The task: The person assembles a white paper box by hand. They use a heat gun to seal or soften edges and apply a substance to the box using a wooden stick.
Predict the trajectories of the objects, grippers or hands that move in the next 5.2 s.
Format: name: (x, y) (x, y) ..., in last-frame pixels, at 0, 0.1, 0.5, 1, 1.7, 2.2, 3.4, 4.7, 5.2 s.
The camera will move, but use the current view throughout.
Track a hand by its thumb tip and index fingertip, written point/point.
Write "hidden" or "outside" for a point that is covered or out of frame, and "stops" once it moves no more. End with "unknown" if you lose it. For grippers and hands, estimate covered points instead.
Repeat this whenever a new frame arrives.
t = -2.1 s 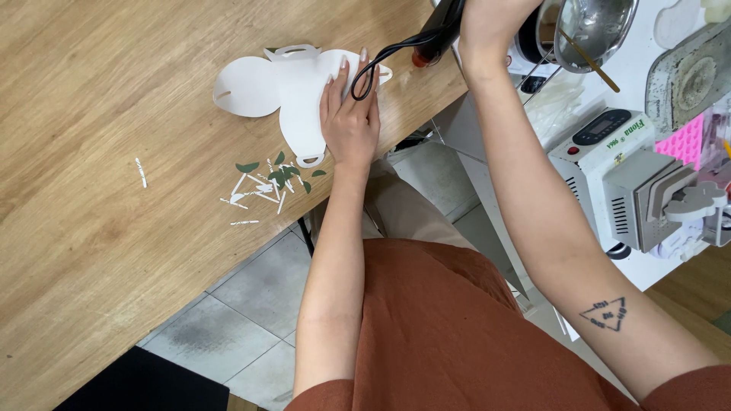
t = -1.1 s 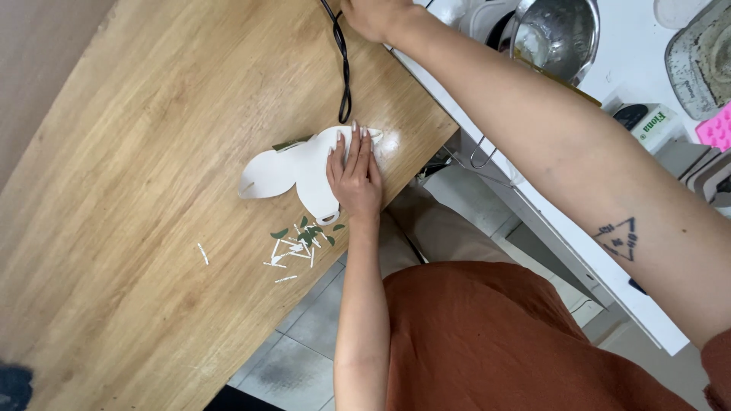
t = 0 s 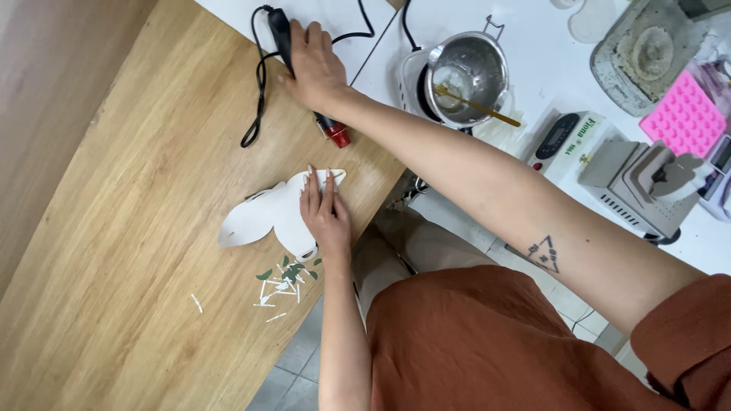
black heat gun with red nozzle: (302, 75) (304, 75) (326, 98) stops
white petal-shaped paper box cutout: (287, 209) (288, 207) (285, 204) (296, 219) stops
left hand: (332, 194)/(330, 172) (332, 193)/(328, 172) (336, 188)/(332, 171) (349, 209)/(340, 186) (348, 204)/(348, 181) (340, 207)/(349, 184) (338, 224)/(346, 191) stops
right hand: (285, 76)/(299, 19) (277, 69)/(279, 18) (388, 289)/(375, 262) (366, 245)/(356, 205) (359, 241)/(359, 197) (360, 248)/(362, 197) (351, 229)/(354, 198) (355, 226)/(352, 201) (367, 226)/(362, 210)

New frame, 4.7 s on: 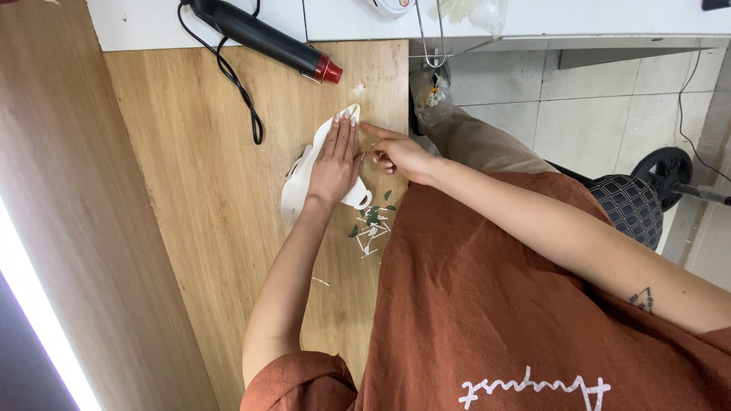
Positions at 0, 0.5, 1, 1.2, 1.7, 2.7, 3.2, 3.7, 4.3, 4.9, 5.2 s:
thin gold spoon: outside outside outside outside outside outside (406, 113) (390, 111) (381, 104) stops
right hand: (376, 148)/(360, 126) (386, 140)/(374, 128) (416, 155)/(407, 147) (443, 109)/(440, 116) outside outside (427, 113)/(412, 111) (399, 119)/(392, 112) (379, 110)/(371, 104) stops

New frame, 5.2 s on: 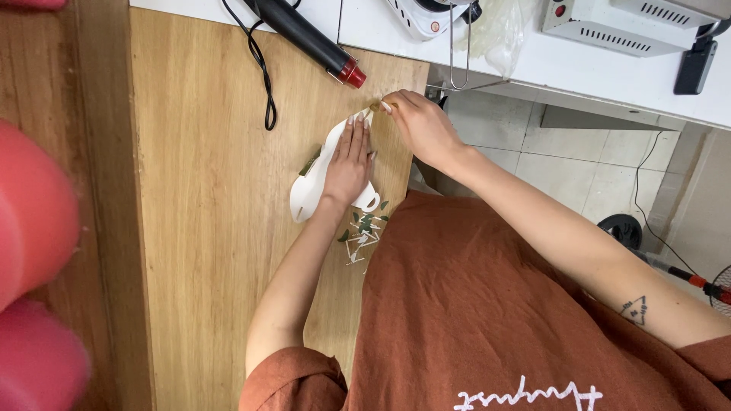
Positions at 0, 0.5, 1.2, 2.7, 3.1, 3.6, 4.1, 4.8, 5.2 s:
right hand: (393, 111)/(387, 102) (388, 110)/(382, 102) (388, 101)/(383, 95) (385, 112)/(382, 105) (385, 107)/(384, 101) (384, 105)/(380, 98) stops

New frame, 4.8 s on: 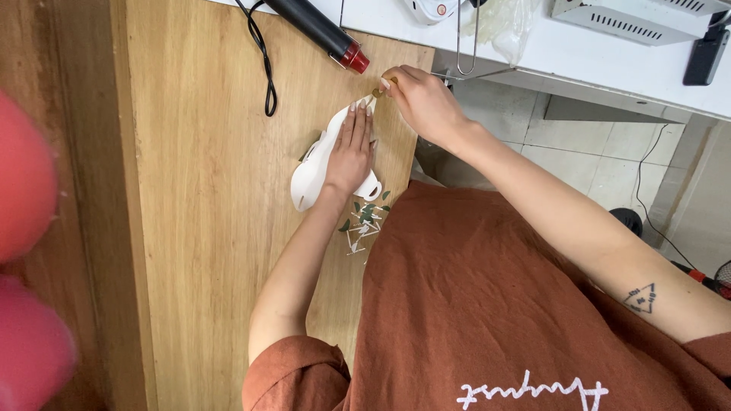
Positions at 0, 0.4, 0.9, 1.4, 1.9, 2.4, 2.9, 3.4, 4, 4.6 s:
thin gold spoon: (391, 83) (390, 86) (393, 88) (391, 90) (392, 89) (382, 89) (379, 96) (378, 88) (384, 74) (391, 70)
left hand: (373, 143)/(366, 112) (374, 143)/(367, 110) (373, 144)/(365, 112) (374, 142)/(367, 110) (382, 133)/(367, 104) (445, 172)/(436, 162) outside outside/(661, 395) (511, 329)/(530, 330) (483, 266)/(490, 276)
right hand: (388, 86)/(389, 84) (389, 89)/(388, 86) (393, 93)/(388, 86) (391, 93)/(390, 86) (394, 91)/(388, 83) (385, 86)/(381, 81) (381, 93)/(376, 88) (378, 81)/(375, 77) (386, 73)/(379, 74) (394, 68)/(385, 73)

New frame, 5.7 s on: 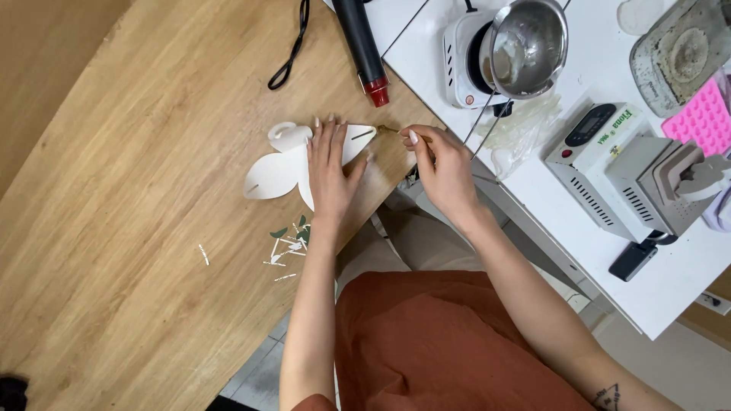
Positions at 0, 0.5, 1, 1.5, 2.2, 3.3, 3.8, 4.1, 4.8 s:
left hand: (367, 158)/(344, 121) (352, 150)/(352, 127) (353, 152)/(356, 128) (352, 151)/(356, 124) (349, 153)/(357, 129) (353, 156)/(360, 130) (351, 158)/(353, 137) (442, 245)/(445, 218) outside
right hand: (416, 135)/(408, 129) (414, 129)/(407, 124) (406, 131)/(398, 124) (401, 132)/(395, 126) (411, 131)/(404, 124) (404, 136)/(398, 128) (401, 135)/(395, 129) (400, 132)/(396, 124) (397, 138)/(395, 130)

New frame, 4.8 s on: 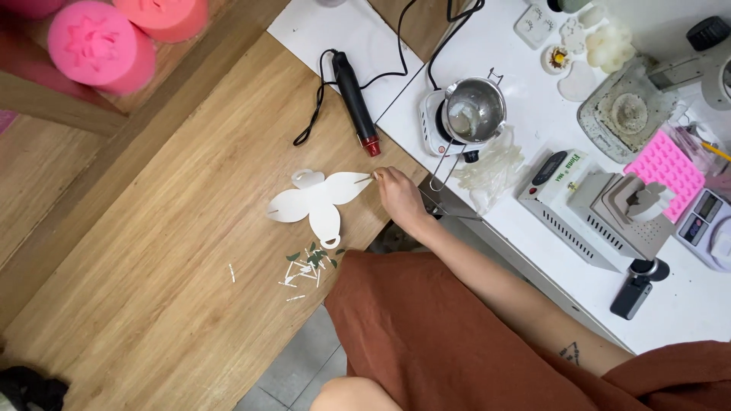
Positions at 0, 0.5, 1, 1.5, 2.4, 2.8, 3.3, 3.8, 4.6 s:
left hand: (470, 201)/(470, 184) (316, 231)/(320, 228) outside (429, 274)/(427, 285) (354, 215)/(335, 197) (301, 189)/(289, 170) (297, 187)/(297, 184) (305, 182)/(299, 181) (352, 208)/(350, 188)

